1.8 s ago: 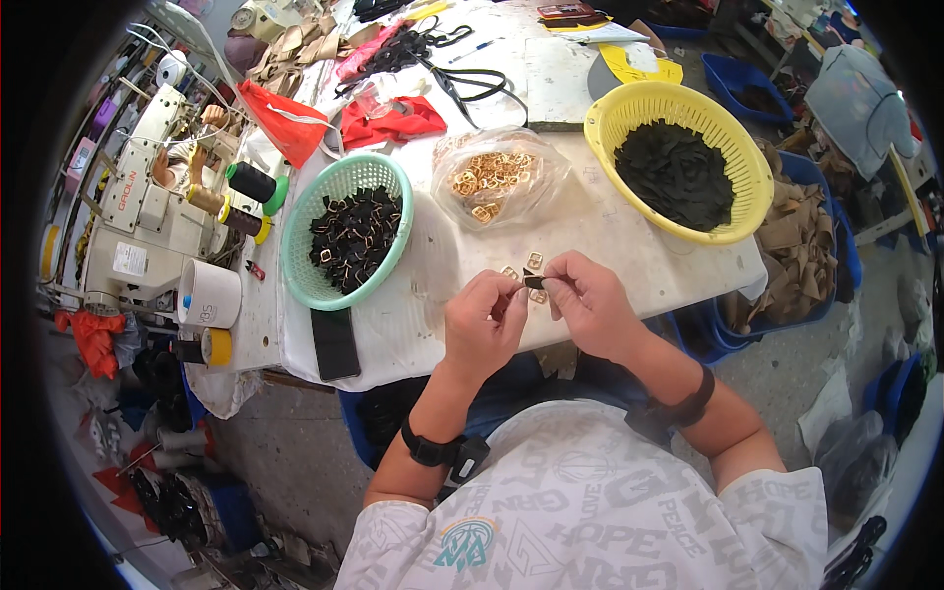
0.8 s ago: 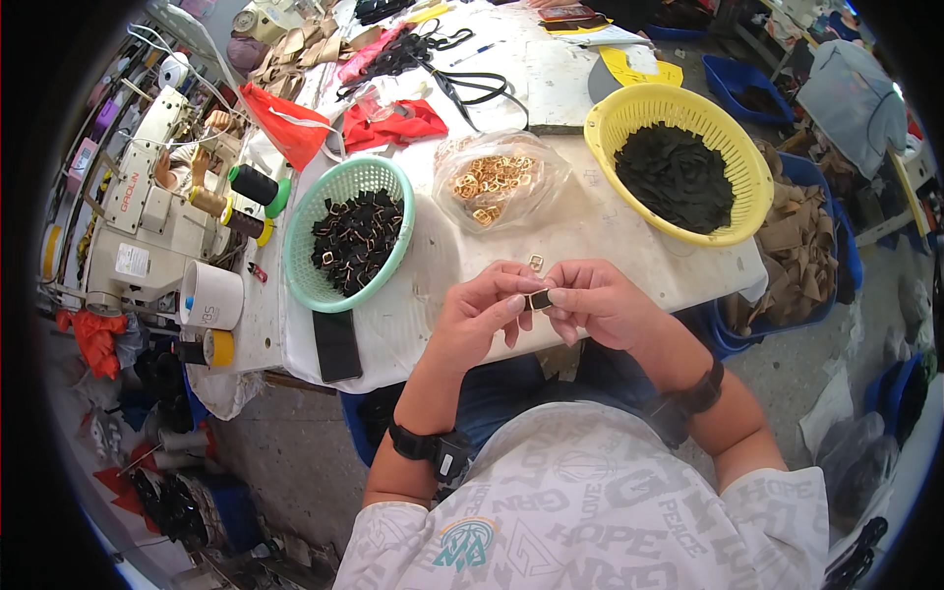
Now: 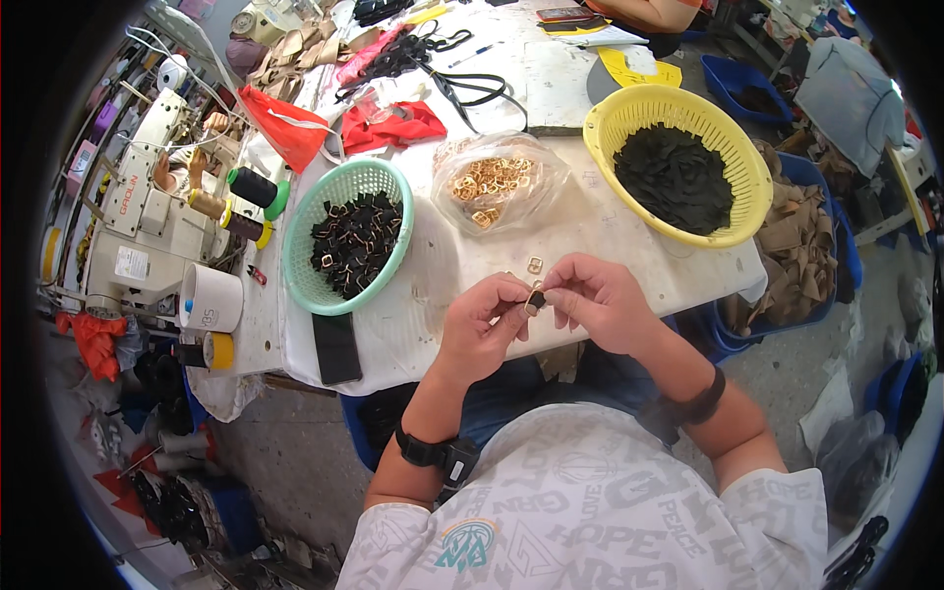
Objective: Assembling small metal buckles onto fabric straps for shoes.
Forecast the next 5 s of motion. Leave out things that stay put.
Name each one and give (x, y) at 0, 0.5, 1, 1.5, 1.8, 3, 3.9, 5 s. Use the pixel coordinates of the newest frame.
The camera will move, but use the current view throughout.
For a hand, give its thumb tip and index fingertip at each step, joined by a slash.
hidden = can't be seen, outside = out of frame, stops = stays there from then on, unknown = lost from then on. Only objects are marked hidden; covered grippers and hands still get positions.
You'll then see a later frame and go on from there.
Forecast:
left hand: (530, 308)/(532, 301) (527, 310)/(532, 307) (529, 313)/(534, 306) (530, 307)/(538, 302) (534, 289)/(537, 291) (537, 307)/(541, 305) (540, 304)/(544, 306) (543, 291)/(544, 291)
right hand: (551, 296)/(547, 291) (553, 306)/(552, 299) (555, 310)/(557, 304) (550, 307)/(551, 296) (532, 297)/(534, 282) (541, 305)/(544, 290) (545, 291)/(544, 293) (548, 279)/(552, 288)

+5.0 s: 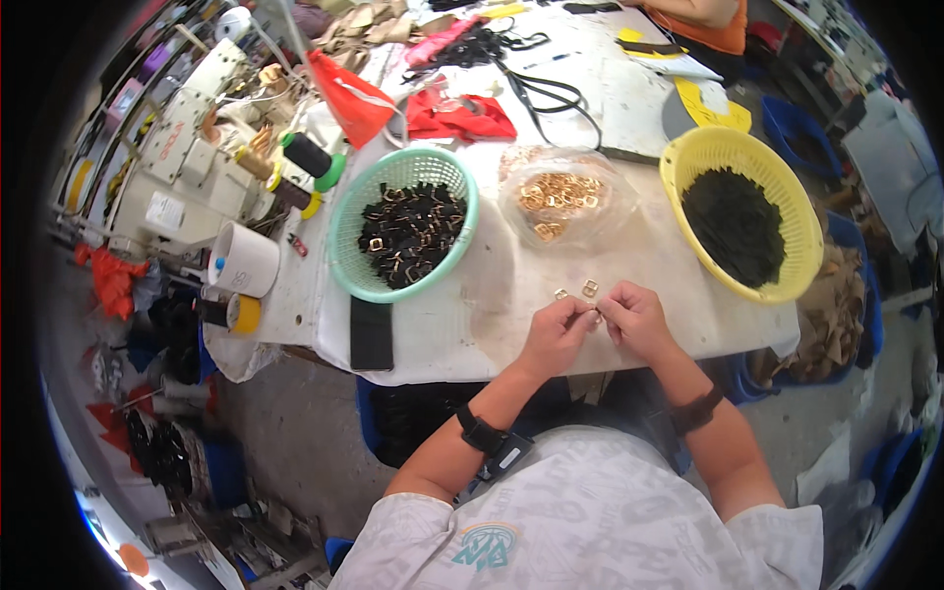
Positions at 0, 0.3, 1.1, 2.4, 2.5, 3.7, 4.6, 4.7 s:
small gold metal buckle: (562, 295) (562, 295) (562, 295) hidden hidden (586, 295) stops
short black fabric strap: hidden hidden hidden (641, 259) (634, 264) (595, 281) stops
left hand: (593, 314)/(593, 314) (519, 257)/(522, 258) (398, 196)/(394, 191) (562, 300)/(555, 286) (564, 300)/(557, 286) (575, 296)/(579, 290) stops
right hand: (599, 303)/(602, 312) (611, 290)/(607, 303) (626, 293)/(620, 302) (661, 270)/(666, 270) (648, 282)/(653, 280) (597, 304)/(589, 301) unknown

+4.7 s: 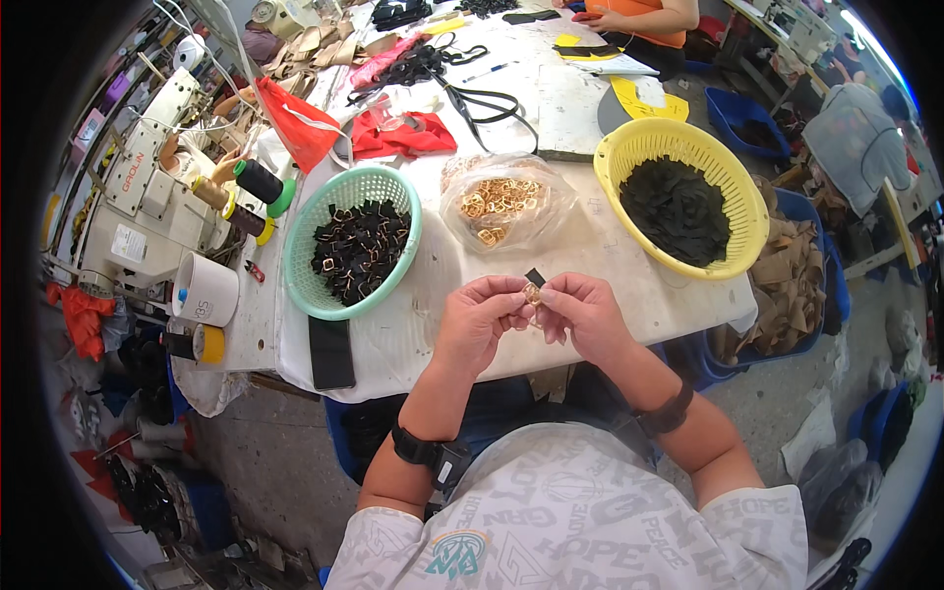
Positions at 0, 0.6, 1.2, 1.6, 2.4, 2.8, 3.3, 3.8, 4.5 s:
small gold metal buckle: (531, 294) (532, 294) (539, 302) (535, 297) (533, 301) (529, 304) (531, 307) stops
short black fabric strap: (537, 280) (548, 271) (545, 285) (543, 283) (543, 283) (550, 293) (540, 307) stops
left hand: (516, 294)/(523, 283) (520, 296)/(525, 289) (532, 308)/(535, 312) (526, 303)/(529, 307) (524, 300)/(528, 308) (525, 297)/(524, 305) (527, 301)/(527, 308) (531, 306)/(533, 310) (526, 302)/(525, 310)
right hand: (548, 288)/(539, 300) (549, 298)/(547, 288) (551, 296)/(552, 305) (552, 293)/(547, 304) (546, 300)/(545, 307) (558, 297)/(561, 293) (549, 309)/(555, 307) (546, 311)/(552, 309) (553, 304)/(556, 311)

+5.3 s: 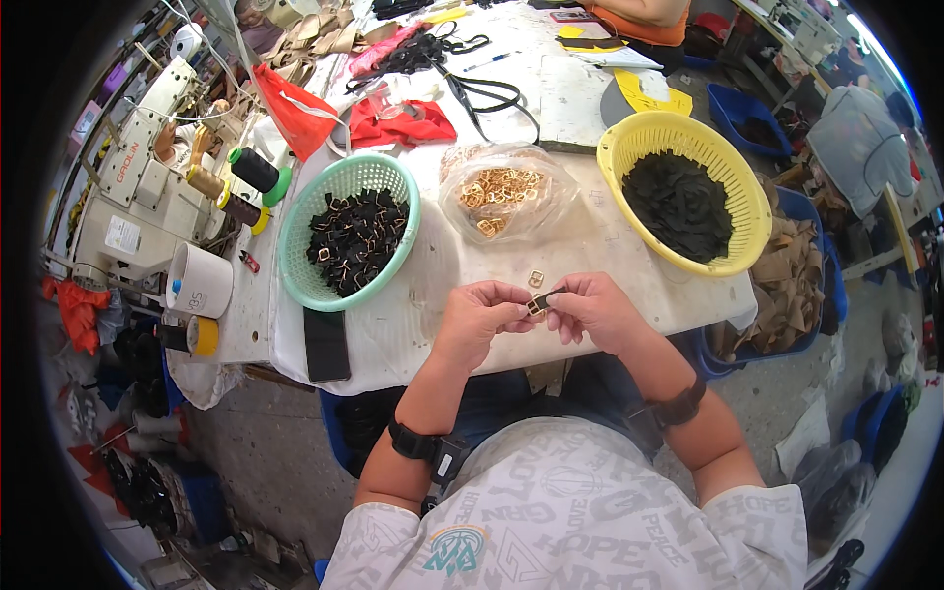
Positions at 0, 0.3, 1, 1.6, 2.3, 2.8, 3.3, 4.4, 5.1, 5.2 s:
left hand: (524, 306)/(524, 297) (527, 306)/(527, 298) (527, 300)/(529, 291) (527, 298)/(531, 289) (529, 299)/(531, 290) (511, 284)/(528, 289) (533, 296)/(533, 303) (526, 309)/(530, 303) (531, 301)/(532, 301) (532, 299)/(536, 294)
right hand: (554, 299)/(551, 308) (551, 299)/(547, 307) (564, 279)/(553, 295) (549, 286)/(544, 298) (540, 296)/(540, 306) (550, 288)/(547, 300) (558, 285)/(553, 295) (554, 289)/(553, 296) stops

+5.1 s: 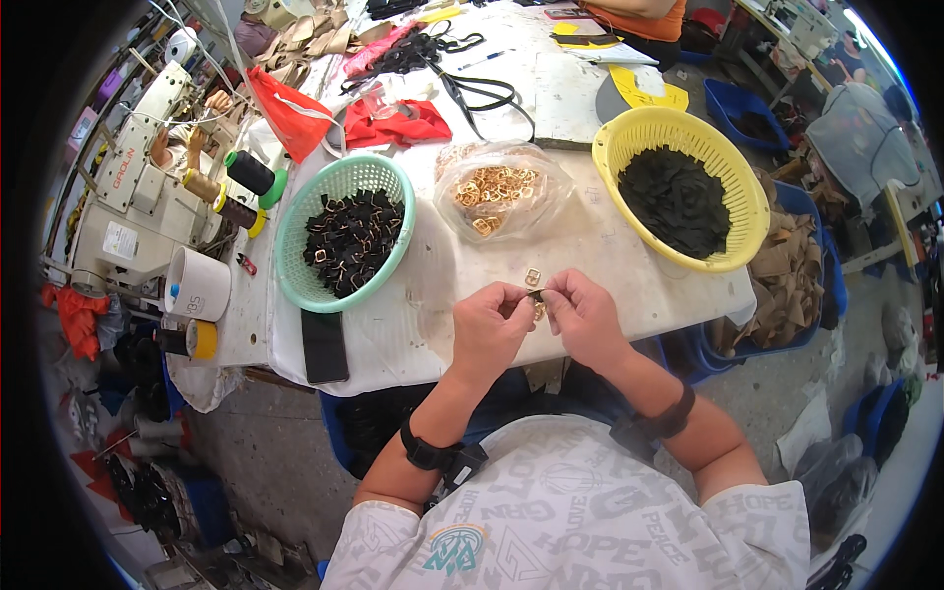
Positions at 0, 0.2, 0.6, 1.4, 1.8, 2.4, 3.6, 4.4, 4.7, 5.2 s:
left hand: (527, 299)/(528, 299) (528, 298)/(532, 292) (525, 299)/(530, 293) (531, 306)/(537, 290) (525, 308)/(528, 306) (520, 310)/(527, 304) (527, 304)/(533, 308) (527, 318)/(533, 320) (523, 320)/(534, 321) (525, 313)/(525, 320)
right hand: (547, 295)/(544, 298) (548, 292)/(546, 293) (551, 282)/(549, 288) (549, 290)/(548, 297) (545, 299)/(542, 299) (550, 309)/(549, 305) (527, 311)/(532, 293) (527, 318)/(536, 310) (531, 316)/(541, 307) (541, 305)/(533, 293)

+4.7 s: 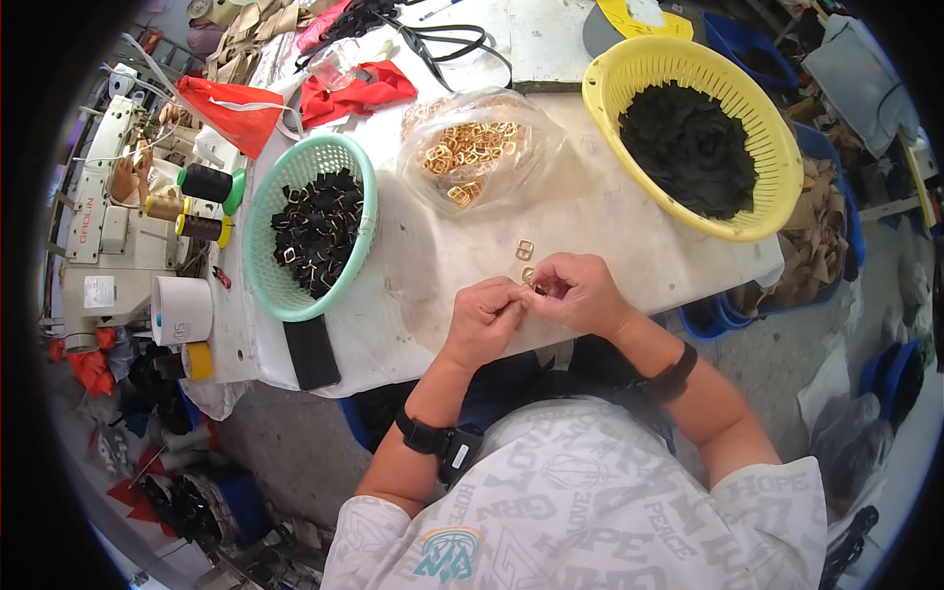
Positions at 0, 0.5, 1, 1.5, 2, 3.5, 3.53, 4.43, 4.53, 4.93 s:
small gold metal buckle: (533, 289) (527, 290) (524, 272) (523, 250) (519, 250) hidden hidden hidden hidden hidden
short black fabric strap: (538, 289) (527, 290) (525, 270) (524, 253) (522, 254) hidden hidden hidden hidden hidden
left hand: (519, 301)/(532, 301) (520, 294)/(521, 301) (519, 284)/(521, 291) (524, 264)/(526, 268) (520, 266)/(524, 265) (310, 230)/(299, 247) (311, 230)/(295, 248) (461, 219)/(470, 238) (462, 217)/(471, 236) (474, 225)/(481, 227)
right hand: (527, 298)/(539, 286) (538, 285)/(527, 270) (527, 259)/(531, 269) (523, 248)/(529, 252) (522, 247)/(529, 256) (538, 233)/(539, 250) (541, 231)/(541, 248) (737, 172)/(727, 165) (733, 177)/(725, 169) (748, 128)/(756, 129)

